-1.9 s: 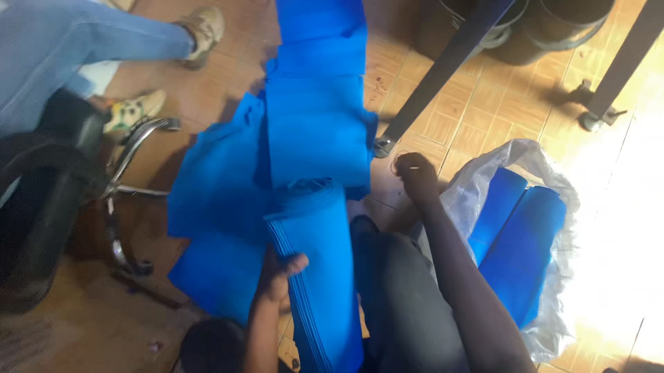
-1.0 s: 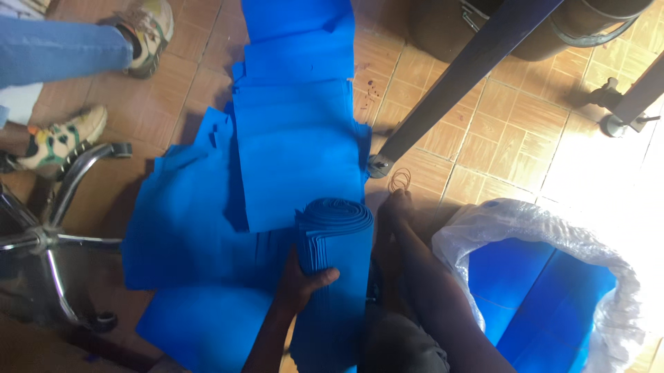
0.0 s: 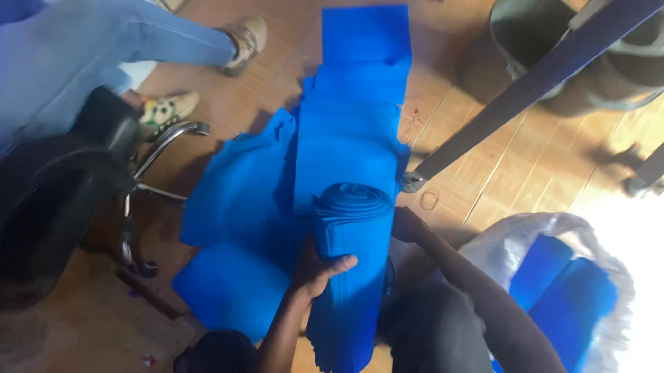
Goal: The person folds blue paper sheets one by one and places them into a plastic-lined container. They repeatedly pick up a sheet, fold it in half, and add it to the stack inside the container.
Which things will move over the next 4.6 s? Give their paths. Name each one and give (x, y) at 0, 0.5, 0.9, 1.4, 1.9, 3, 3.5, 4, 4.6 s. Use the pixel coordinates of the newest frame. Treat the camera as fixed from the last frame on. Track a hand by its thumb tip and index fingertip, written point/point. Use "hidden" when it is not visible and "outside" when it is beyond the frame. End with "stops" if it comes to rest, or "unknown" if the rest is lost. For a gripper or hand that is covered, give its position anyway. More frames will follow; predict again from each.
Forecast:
roll of blue sheets: (351, 275) (334, 311) (325, 368) outside outside outside outside outside outside
left hand: (354, 256)/(328, 224) (291, 278)/(287, 279) (261, 324)/(271, 296) (256, 358)/(266, 321) outside/(251, 322) outside outside outside outside
right hand: (384, 221)/(385, 222) (333, 240)/(325, 243) (313, 328)/(305, 325) (315, 332)/(311, 325) (316, 356)/(335, 358) outside unknown

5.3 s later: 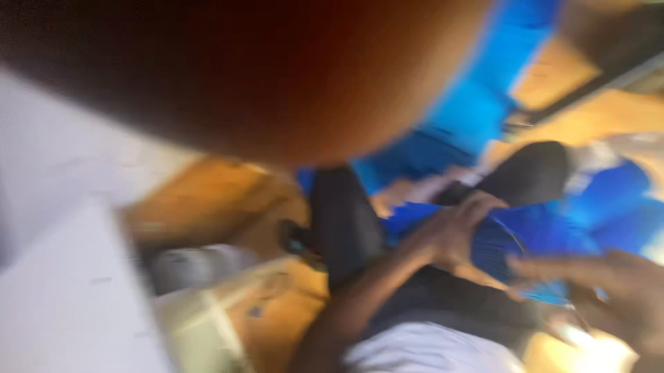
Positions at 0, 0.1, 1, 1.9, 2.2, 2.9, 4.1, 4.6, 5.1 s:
roll of blue sheets: (514, 243) (508, 251) (491, 222) (415, 179) (411, 167) (409, 164) (418, 152) (459, 143) (592, 208)
thin rubber band: (513, 236) hidden hidden hidden (403, 182) (405, 171) (414, 146) (462, 138) (587, 214)
left hand: (492, 284)/(501, 207) (497, 288)/(509, 217) (474, 253)/(473, 185) (415, 181)/(384, 143) (400, 155)/(390, 145) (384, 149)/(394, 150) (379, 148)/(385, 142) (404, 158)/(417, 156) (570, 200)/(568, 169)
right hand: (545, 314)/(512, 261) (546, 302)/(514, 245) (526, 271)/(567, 230) (410, 209)/(437, 169) (412, 189)/(434, 156) (412, 174)/(436, 151) (445, 153)/(438, 144) (502, 161)/(479, 157) (637, 239)/(614, 206)

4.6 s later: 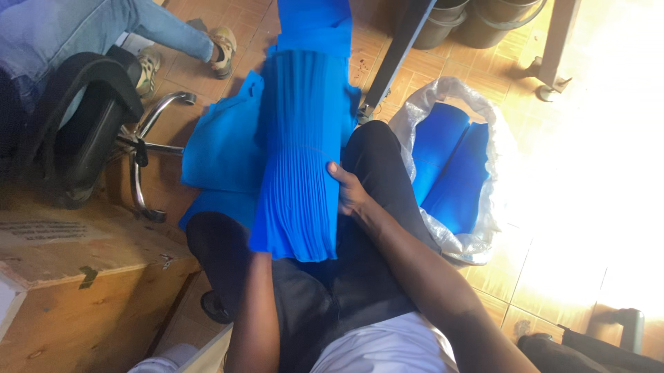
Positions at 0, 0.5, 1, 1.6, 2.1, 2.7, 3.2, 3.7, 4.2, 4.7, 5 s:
roll of blue sheets: (301, 155) (413, 172) (461, 183) (520, 212) (515, 216) (501, 221) (492, 227) (502, 227) (502, 222) (496, 224) (508, 220)
thin rubber band: (301, 150) (414, 177) hidden hidden hidden hidden hidden hidden hidden hidden hidden
clear plastic sack: (452, 169) (452, 169) (456, 173) (458, 192) (469, 191) (458, 201) (452, 213) (462, 213) (461, 208) (468, 202) (478, 200)
left hand: (267, 186)/(280, 178) (396, 172)/(391, 142) (485, 180)/(443, 164) (528, 232)/(510, 187) (517, 234)/(514, 187) (527, 203)/(489, 186) (514, 212)/(472, 190) (517, 225)/(489, 199) (505, 272)/(525, 242) (491, 268)/(519, 237) (492, 230)/(501, 201)
right hand: (329, 163)/(315, 165) (446, 186)/(430, 160) (489, 201)/(511, 201) (574, 239)/(573, 248) (606, 196)/(610, 202) (524, 274)/(530, 262) (511, 285)/(511, 281) (533, 253)/(541, 262) (531, 248)/(536, 253) (542, 258)/(547, 268) (493, 218)/(506, 208)

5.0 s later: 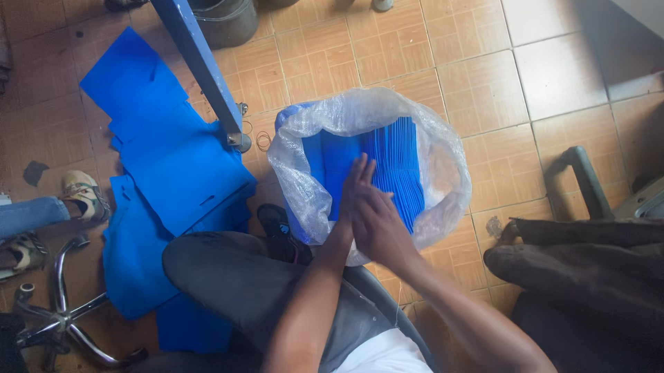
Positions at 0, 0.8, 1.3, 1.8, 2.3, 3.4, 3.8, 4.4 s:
roll of blue sheets: (396, 174) (396, 165) (395, 164) (393, 165) (398, 165) (367, 153) stops
left hand: (388, 193)/(378, 163) (370, 193)/(357, 164) (366, 200)/(355, 168) (351, 209)/(339, 168) (354, 202)/(343, 169) outside/(79, 363) (105, 310)/(106, 302) (92, 317)/(94, 310)
right hand: (355, 213)/(357, 198) (374, 167)/(381, 138) (377, 168)/(381, 140) (368, 188)/(369, 157) (365, 185)/(373, 156) (84, 341)/(78, 338) (123, 268)/(125, 271) (213, 205)/(218, 199)

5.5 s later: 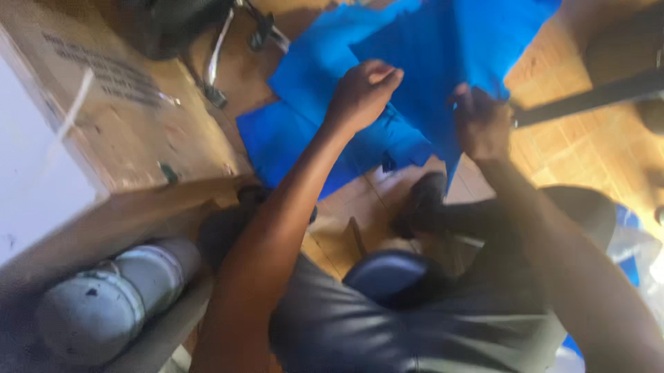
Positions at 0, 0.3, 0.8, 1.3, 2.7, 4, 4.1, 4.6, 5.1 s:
blue sheet with slot: (420, 78) (413, 93) (407, 132) (397, 97) (378, 89) (378, 97) (382, 94) (386, 113) (386, 111)
blue sheet with slot: hidden hidden (472, 73) (472, 73) (448, 83) (428, 105) (427, 102) (418, 106) (418, 106)
left hand: (401, 75)/(393, 78) (441, 117)/(435, 118) (435, 120)/(422, 134) (433, 101)/(427, 108) (415, 85)/(410, 97) (424, 92)/(422, 100) (422, 87)/(422, 95) (410, 98)/(415, 107) (414, 114)/(414, 110)
right hand: (458, 89)/(456, 112) (463, 127)/(457, 133) (438, 138)/(437, 126) (435, 88)/(431, 88) (424, 133)/(423, 130) (449, 103)/(440, 96) (439, 102)/(433, 94) (439, 108)/(436, 91) (435, 115)/(443, 93)

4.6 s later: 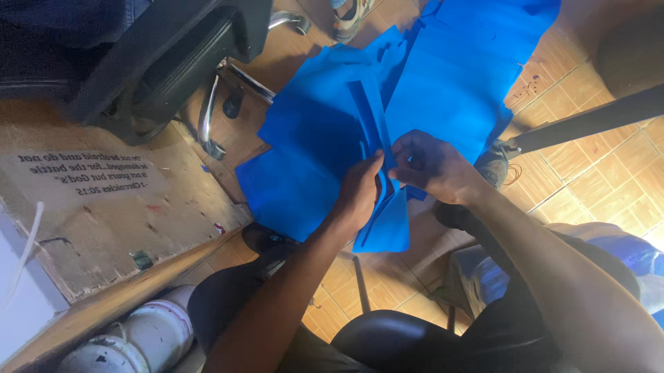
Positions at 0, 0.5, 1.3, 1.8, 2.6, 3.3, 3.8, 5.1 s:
blue sheet with slot: (363, 161) (364, 157) (359, 159) (360, 154) (336, 138) (327, 157) (320, 158) (326, 143)
blue sheet with slot: (384, 161) (385, 159) (379, 159) (368, 155) (347, 139) (339, 154) (332, 153) (339, 141)
blue sheet with slot: (446, 104) (446, 104) (446, 104) (446, 104) (419, 106) (399, 149) (321, 268) (341, 251)
left hand: (377, 151)/(387, 157) (386, 164)/(389, 157) (381, 146)/(379, 151) (368, 143)/(383, 160) (369, 146)/(370, 156) (347, 149)/(355, 151) (347, 152)/(357, 142) (351, 141)/(358, 144)
right hand: (394, 173)/(391, 154) (391, 180)/(397, 156) (401, 160)/(395, 154) (405, 153)/(404, 147) (405, 164)/(411, 162) (398, 146)/(407, 150) (419, 151)/(417, 155) (369, 157)/(360, 146)

